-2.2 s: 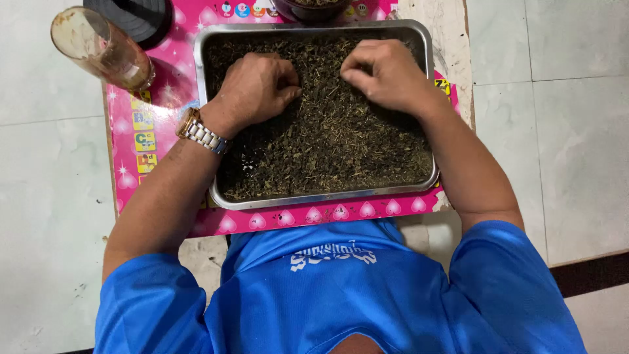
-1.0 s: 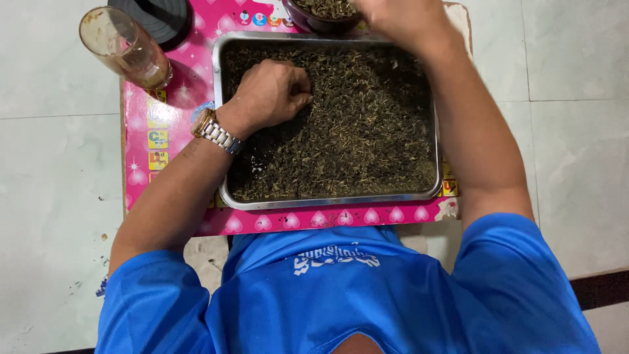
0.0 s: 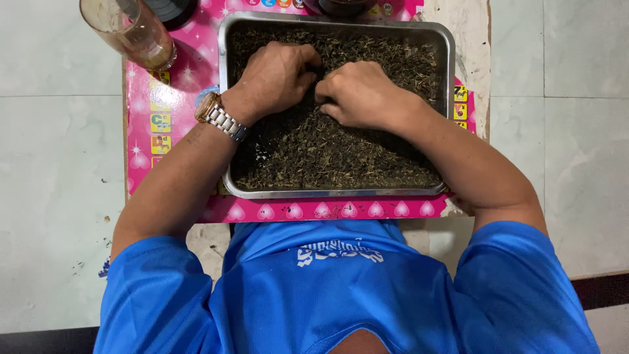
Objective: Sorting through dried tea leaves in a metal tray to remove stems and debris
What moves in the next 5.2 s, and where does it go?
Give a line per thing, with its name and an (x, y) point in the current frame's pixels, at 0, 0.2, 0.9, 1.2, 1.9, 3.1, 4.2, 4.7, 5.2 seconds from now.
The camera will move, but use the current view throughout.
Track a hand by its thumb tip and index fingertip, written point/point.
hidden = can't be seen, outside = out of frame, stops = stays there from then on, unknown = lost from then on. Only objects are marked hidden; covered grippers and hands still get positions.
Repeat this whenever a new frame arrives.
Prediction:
dried tea leaves: (336, 128) (336, 125) (337, 121) (337, 122) (341, 119) (342, 125) (343, 120) stops
left hand: (305, 75)/(318, 65) (307, 77)/(316, 66) (311, 83)/(317, 75) (327, 116)/(327, 94) (311, 73)/(318, 71) (317, 65)/(320, 60) (293, 146)/(287, 107) (289, 107)/(301, 68) (290, 123)/(297, 123)
right hand: (322, 109)/(322, 104) (349, 90)/(349, 89) (350, 77)/(343, 69) (357, 91)/(359, 81) (365, 76)/(354, 64) (361, 79)/(365, 77) (374, 141)/(380, 99) (392, 99)/(394, 53) (385, 120)/(375, 109)

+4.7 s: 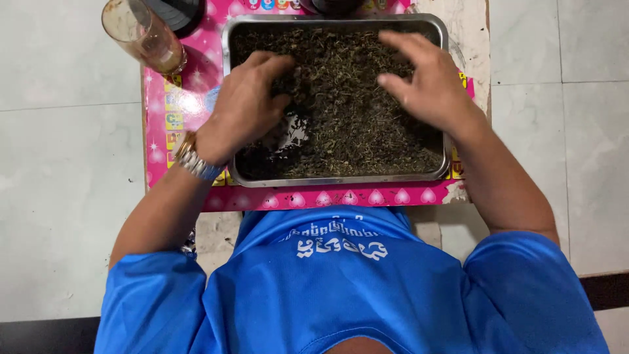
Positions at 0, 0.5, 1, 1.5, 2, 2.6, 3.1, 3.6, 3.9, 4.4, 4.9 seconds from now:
left hand: (286, 99)/(295, 62) (289, 114)/(295, 114) (321, 102)/(314, 61) (296, 83)/(294, 44) (325, 90)/(325, 77) (322, 88)/(320, 82) (325, 73)/(326, 66) (323, 61)/(319, 61) (323, 70)/(321, 67) (332, 86)/(328, 83) (329, 71)/(325, 69)
right hand: (383, 85)/(381, 40) (379, 107)/(369, 97) (336, 111)/(336, 47) (368, 93)/(358, 42) (342, 85)/(342, 78) (344, 79)/(339, 64) (343, 67)/(339, 63) (352, 60)/(343, 55) (347, 63)/(339, 53) (338, 80)/(340, 82) (344, 70)/(346, 72)

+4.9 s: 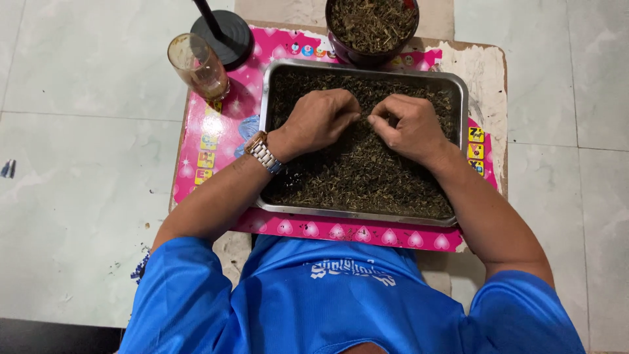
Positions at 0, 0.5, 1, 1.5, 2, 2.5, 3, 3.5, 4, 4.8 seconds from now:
left hand: (357, 115)/(354, 113) (368, 1)/(361, 10) (335, 122)/(328, 108) (364, 131)/(367, 114) (360, 112)/(353, 107) (358, 137)/(364, 108) (346, 99)/(341, 99) (346, 100)/(347, 105) (341, 104)/(345, 102) (337, 115)/(341, 108)
right hand: (371, 116)/(373, 118) (368, 124)/(367, 112) (384, 126)/(395, 123) (371, 128)/(369, 110) (376, 109)/(373, 104) (370, 138)/(363, 115) (400, 91)/(395, 96) (395, 94)/(392, 100) (397, 32)/(397, 44) (366, 116)/(357, 111)

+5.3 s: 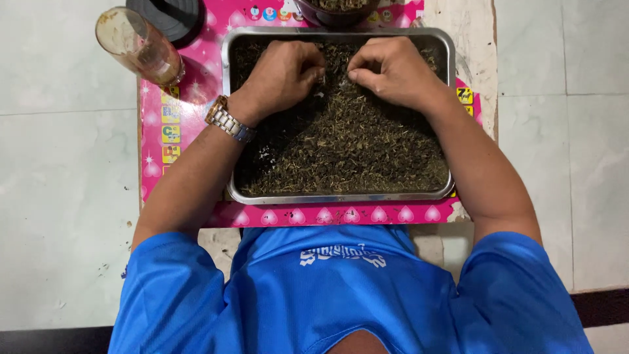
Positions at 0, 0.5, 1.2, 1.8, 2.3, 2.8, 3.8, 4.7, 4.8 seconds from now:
left hand: (316, 73)/(321, 72) (307, 128)/(311, 124) (384, 112)/(341, 92) (370, 104)/(351, 82) (356, 119)/(343, 106) (311, 100)/(305, 91) (318, 74)/(310, 69) (317, 78)/(318, 74) (316, 77)/(315, 71)
right hand: (349, 76)/(349, 76) (355, 75)/(355, 76) (351, 72)/(354, 76) (356, 66)/(357, 73) (354, 65)/(356, 73) outside (339, 82)/(338, 64) (350, 89)/(351, 85) (354, 81)/(354, 79)

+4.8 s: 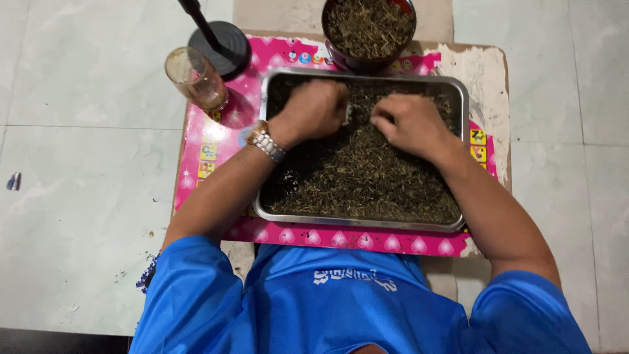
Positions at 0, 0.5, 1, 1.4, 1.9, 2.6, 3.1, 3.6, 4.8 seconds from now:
left hand: (341, 112)/(340, 108) (336, 102)/(344, 98) (350, 139)/(347, 129) (352, 117)/(351, 114) (349, 123)/(347, 120) (358, 120)/(359, 117) (359, 125)/(363, 120) (359, 118)/(367, 111) (348, 79)/(349, 89)
right hand: (375, 118)/(375, 117) (386, 99)/(386, 103) (370, 132)/(372, 126) (375, 115)/(375, 111) (370, 126)/(370, 122) (367, 120)/(365, 116) (366, 123)/(365, 122) (371, 120)/(367, 116) (396, 131)/(386, 128)

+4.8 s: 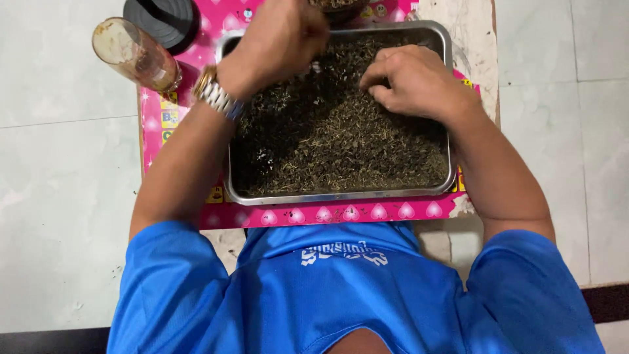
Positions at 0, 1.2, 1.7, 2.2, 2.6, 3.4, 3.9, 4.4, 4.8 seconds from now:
left hand: (310, 35)/(314, 47) (315, 101)/(314, 100) outside (311, 84)/(312, 83) (311, 88)/(312, 84) (325, 122)/(324, 105) (315, 81)/(319, 61) (297, 73)/(319, 53) (295, 75)/(320, 54)
right hand: (372, 90)/(361, 88) (338, 125)/(340, 120) (334, 105)/(336, 105) (339, 96)/(345, 94) (345, 34)/(349, 34) (329, 119)/(331, 100) (335, 87)/(325, 77) (339, 75)/(329, 67) (346, 68)/(335, 64)

